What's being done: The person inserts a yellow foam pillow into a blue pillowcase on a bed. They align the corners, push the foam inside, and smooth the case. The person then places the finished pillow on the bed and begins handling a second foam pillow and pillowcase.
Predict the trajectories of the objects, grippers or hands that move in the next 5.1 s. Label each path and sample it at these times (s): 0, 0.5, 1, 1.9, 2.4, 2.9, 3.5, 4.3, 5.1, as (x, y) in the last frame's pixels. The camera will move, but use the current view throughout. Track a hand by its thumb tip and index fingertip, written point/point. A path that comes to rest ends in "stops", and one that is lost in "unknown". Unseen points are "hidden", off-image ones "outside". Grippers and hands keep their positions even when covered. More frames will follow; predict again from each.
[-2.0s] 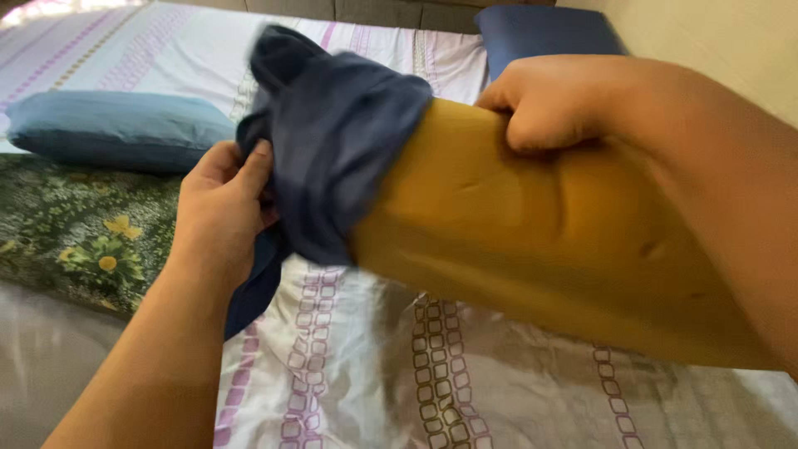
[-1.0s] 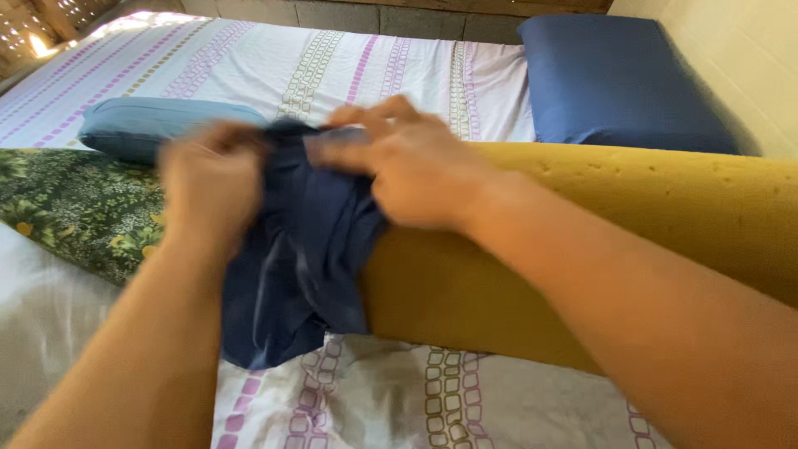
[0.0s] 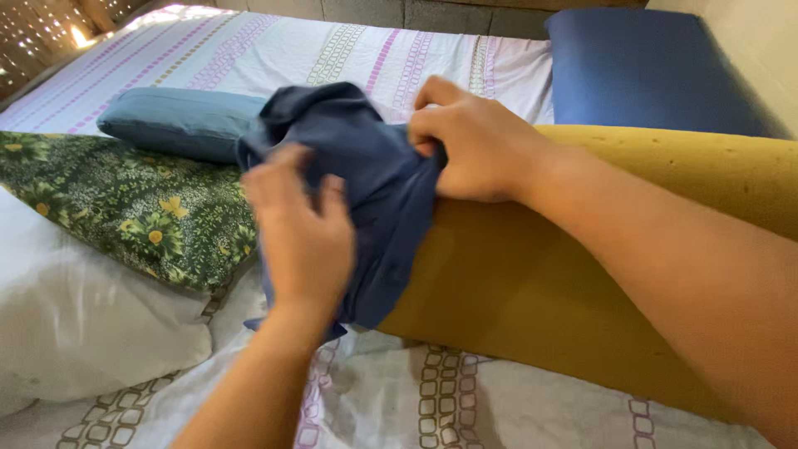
yellow foam pillow: (574, 262) (564, 257) (584, 262) (563, 261) (569, 269) (569, 257) (596, 225) (577, 237) (615, 289)
dark blue pillowcase: (355, 200) (326, 231) (351, 227) (335, 236) (354, 230) (358, 240) (377, 208) (390, 200) (297, 198)
left hand: (333, 185)/(306, 164) (179, 192)/(176, 198) (316, 141)/(312, 141) (259, 104)/(276, 103) (288, 202)/(298, 183) (286, 207)/(292, 197) (338, 272)/(343, 264) (377, 302)/(363, 281) (281, 145)/(251, 140)
right hand: (435, 174)/(435, 156) (438, 124)/(457, 130) (426, 205)/(413, 134) (386, 165)/(396, 144) (426, 142)/(425, 150) (420, 159)/(418, 152) (441, 176)/(435, 133) (496, 297)/(484, 320) (511, 159)/(486, 202)

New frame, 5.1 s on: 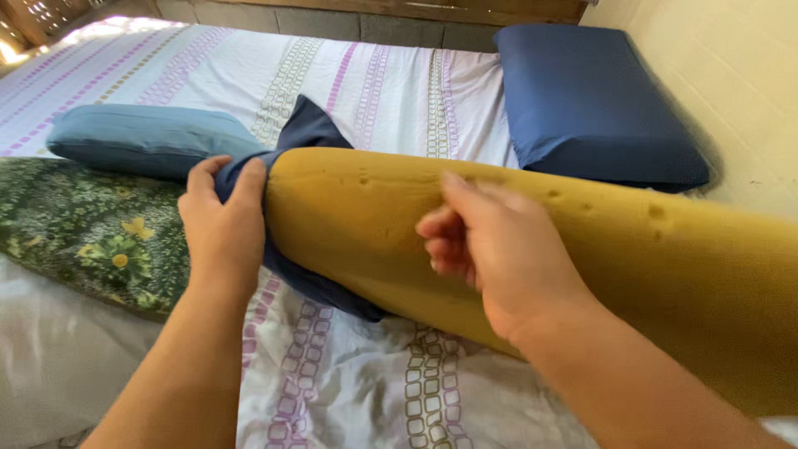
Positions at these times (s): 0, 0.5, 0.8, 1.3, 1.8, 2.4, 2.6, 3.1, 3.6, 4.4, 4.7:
yellow foam pillow: (561, 274) (518, 290) (525, 287) (537, 287) (547, 305) (551, 297) (550, 297) (551, 275) (529, 258) (542, 261) (532, 273)
dark blue pillowcase: (274, 212) (281, 187) (289, 149) (279, 172) (317, 198) (321, 212) (322, 207) (371, 239) (347, 250) (358, 277) (354, 268)
left hand: (258, 165)/(229, 161) (280, 210)/(254, 190) (270, 156)/(266, 160) (372, 149)/(373, 152) (437, 187)/(428, 178) (278, 196)/(269, 198) (272, 213)/(262, 206) (317, 227)/(323, 226) (232, 213)/(243, 191) (297, 219)/(309, 228) (269, 206)/(279, 231)
right hand: (459, 168)/(442, 206) (346, 230)/(317, 207) (334, 236)/(307, 182) (358, 255)/(342, 211) (409, 197)/(394, 116) (392, 209)/(359, 160) (391, 210)/(378, 192) (346, 161)/(354, 141) (341, 201)/(320, 183) (353, 246)/(349, 246) (328, 201)/(335, 203)

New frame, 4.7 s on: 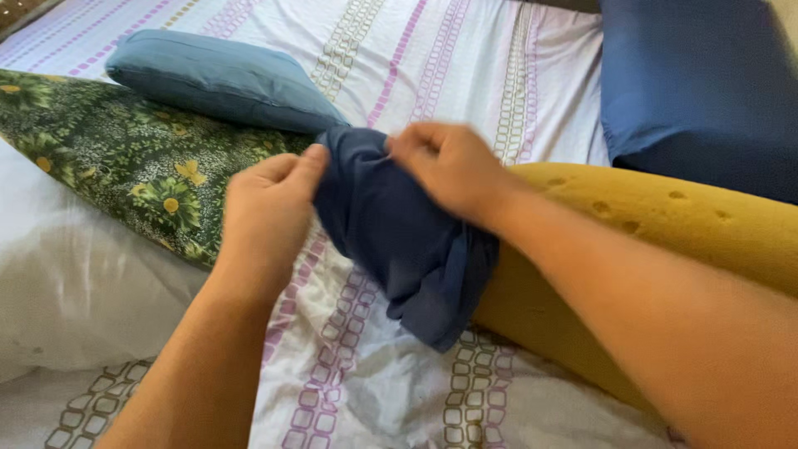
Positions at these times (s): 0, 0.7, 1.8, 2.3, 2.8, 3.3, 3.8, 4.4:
yellow foam pillow: (611, 281) (621, 281) (632, 261) (622, 262) (633, 263) (625, 291) (623, 295) (615, 309)
dark blue pillowcase: (405, 237) (434, 239) (431, 211) (442, 207) (453, 185) (397, 192) (417, 200) (391, 196)
left hand: (327, 155)/(333, 184) (397, 164)/(399, 161) (392, 173)/(386, 164) (435, 175)/(437, 167) (488, 217)/(461, 180) (311, 167)/(317, 168) (370, 177)/(348, 119) (351, 134)/(333, 126)
right hand: (389, 159)/(394, 163) (448, 112)/(438, 127) (421, 129)/(459, 134) (479, 93)/(461, 79) (451, 97)/(449, 93) (441, 133)/(430, 120) (446, 129)/(424, 129) (444, 216)/(408, 134)

